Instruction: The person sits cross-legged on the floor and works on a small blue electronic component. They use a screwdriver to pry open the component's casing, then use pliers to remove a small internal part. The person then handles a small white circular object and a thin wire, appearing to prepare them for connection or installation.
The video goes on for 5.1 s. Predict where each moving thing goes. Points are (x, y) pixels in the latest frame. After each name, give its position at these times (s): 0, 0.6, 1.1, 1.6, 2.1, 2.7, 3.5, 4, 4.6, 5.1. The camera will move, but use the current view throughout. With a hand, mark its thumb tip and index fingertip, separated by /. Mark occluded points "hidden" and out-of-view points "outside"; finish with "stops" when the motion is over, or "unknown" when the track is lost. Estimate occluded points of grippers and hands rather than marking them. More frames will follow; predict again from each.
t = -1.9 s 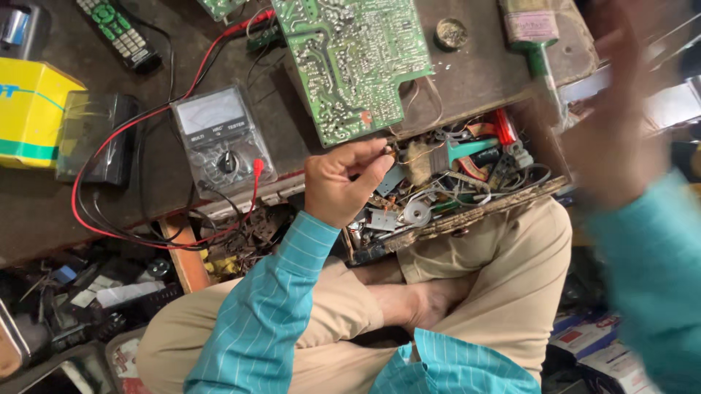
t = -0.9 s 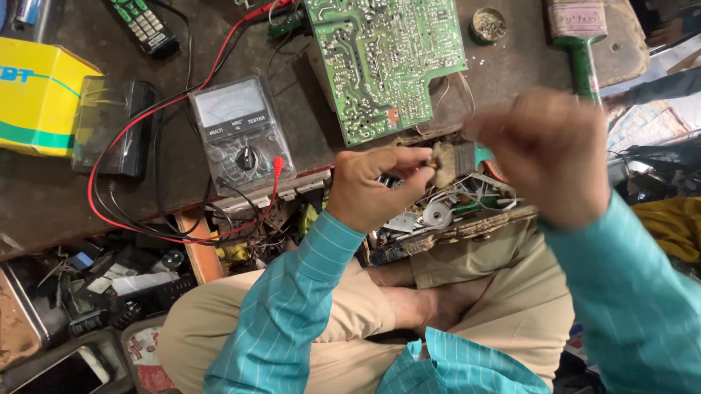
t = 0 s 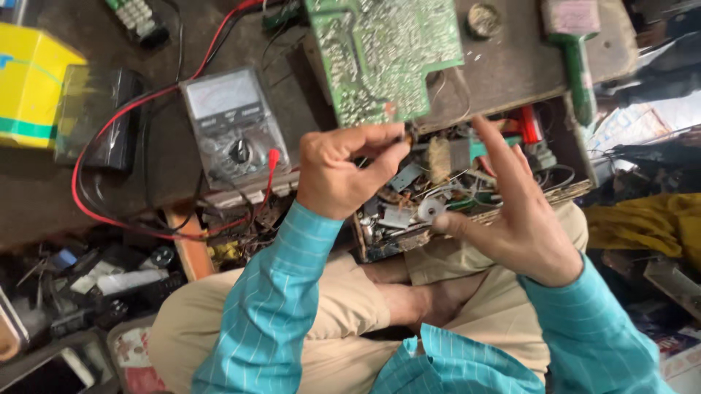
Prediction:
small blue electronic component with copper coil: (410, 134) (431, 167) (433, 176) (441, 183) (469, 202) (419, 156) (432, 178) (425, 160) (407, 144) (408, 142)
left hand: (400, 146)/(397, 127) (423, 178)/(426, 159) (421, 187)/(426, 169) (429, 191)/(435, 170) (457, 213)/(465, 193) (415, 165)/(411, 145) (421, 186)/(427, 166) (416, 170)/(418, 149) (400, 157)/(398, 135) (402, 156)/(398, 137)
right hand: (443, 225)/(472, 140) (439, 151)/(440, 137) (445, 154)/(448, 143) (461, 131)/(458, 123) (468, 124)/(465, 117) (420, 193)/(433, 127) (430, 146)/(429, 136) (428, 176)/(429, 169) (420, 207)/(414, 193) (419, 171)/(420, 168)

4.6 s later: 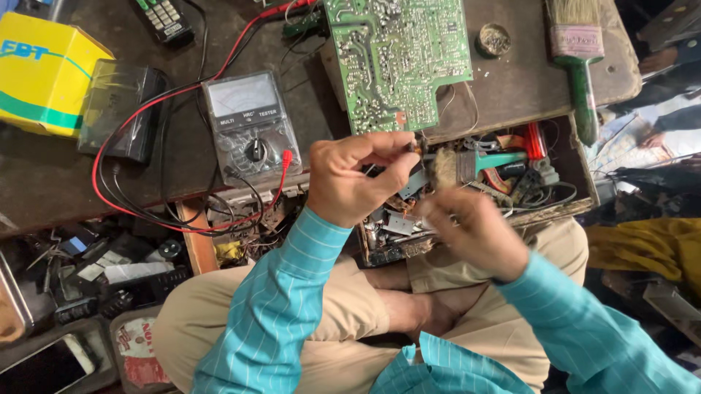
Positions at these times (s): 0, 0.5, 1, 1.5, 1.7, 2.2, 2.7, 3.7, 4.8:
small blue electronic component with copper coil: (416, 147) (417, 145) (432, 174) (417, 143) (435, 171) (445, 179) (424, 140) (429, 175) (412, 141)
left hand: (409, 159)/(408, 137) (410, 159)/(408, 140) (425, 184)/(427, 169) (409, 155)/(407, 134) (423, 179)/(429, 159) (433, 187)/(439, 168) (414, 155)/(414, 136) (421, 183)/(425, 164) (404, 155)/(401, 135)
right hand: (425, 210)/(420, 196) (427, 174)/(427, 172) (444, 161)/(441, 154) (439, 191)/(435, 181) (457, 125)/(457, 117) (466, 118)/(460, 107) (419, 215)/(443, 126) (455, 141)/(453, 131) (438, 225)/(468, 103)

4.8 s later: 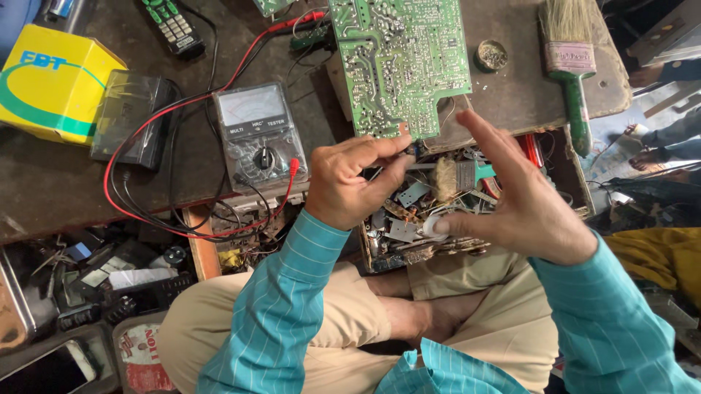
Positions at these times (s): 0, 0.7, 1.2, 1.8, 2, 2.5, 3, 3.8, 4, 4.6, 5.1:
small blue electronic component with copper coil: (414, 149) (433, 171) (420, 148) (430, 162) (416, 147) (412, 144) (431, 167) (430, 170) (418, 153) stops
left hand: (407, 162)/(404, 143) (424, 182)/(428, 161) (413, 158)/(416, 136) (421, 172)/(419, 151) (406, 159)/(404, 139) (405, 158)/(404, 137) (427, 179)/(429, 158) (424, 176)/(424, 159) (411, 167)/(409, 149) stops
right hand: (439, 229)/(466, 114) (443, 137)/(437, 119) (449, 181)/(437, 175) (426, 187)/(425, 185) (439, 190)/(433, 182) (442, 214)/(461, 147) (456, 162)/(458, 151) (440, 160)/(429, 146) (441, 219)/(431, 204) (433, 218)/(423, 210) (430, 196)/(421, 187)

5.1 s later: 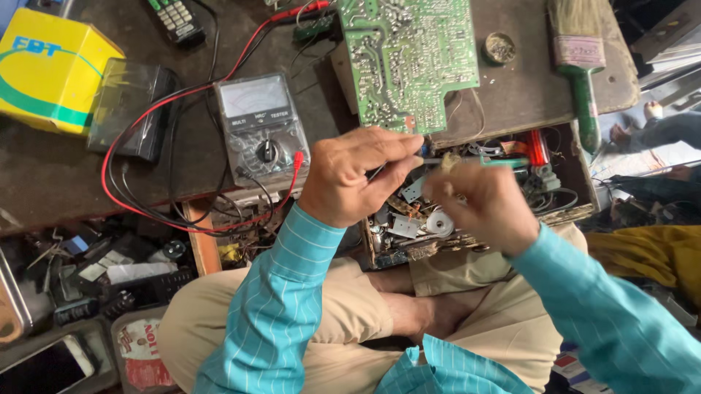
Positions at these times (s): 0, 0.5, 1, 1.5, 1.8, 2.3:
small blue electronic component with copper coil: (425, 150) (425, 160) (417, 153) (408, 139) (410, 150) (415, 158)
left hand: (415, 163)/(417, 142) (420, 171)/(421, 152) (410, 164)/(413, 142) (400, 148)/(403, 127) (407, 159)/(408, 138) (410, 166)/(415, 147)
right hand: (433, 192)/(425, 182) (468, 86)/(461, 84) (498, 126)/(489, 118) (548, 45)/(554, 43) (450, 181)/(465, 73) (430, 198)/(427, 114)

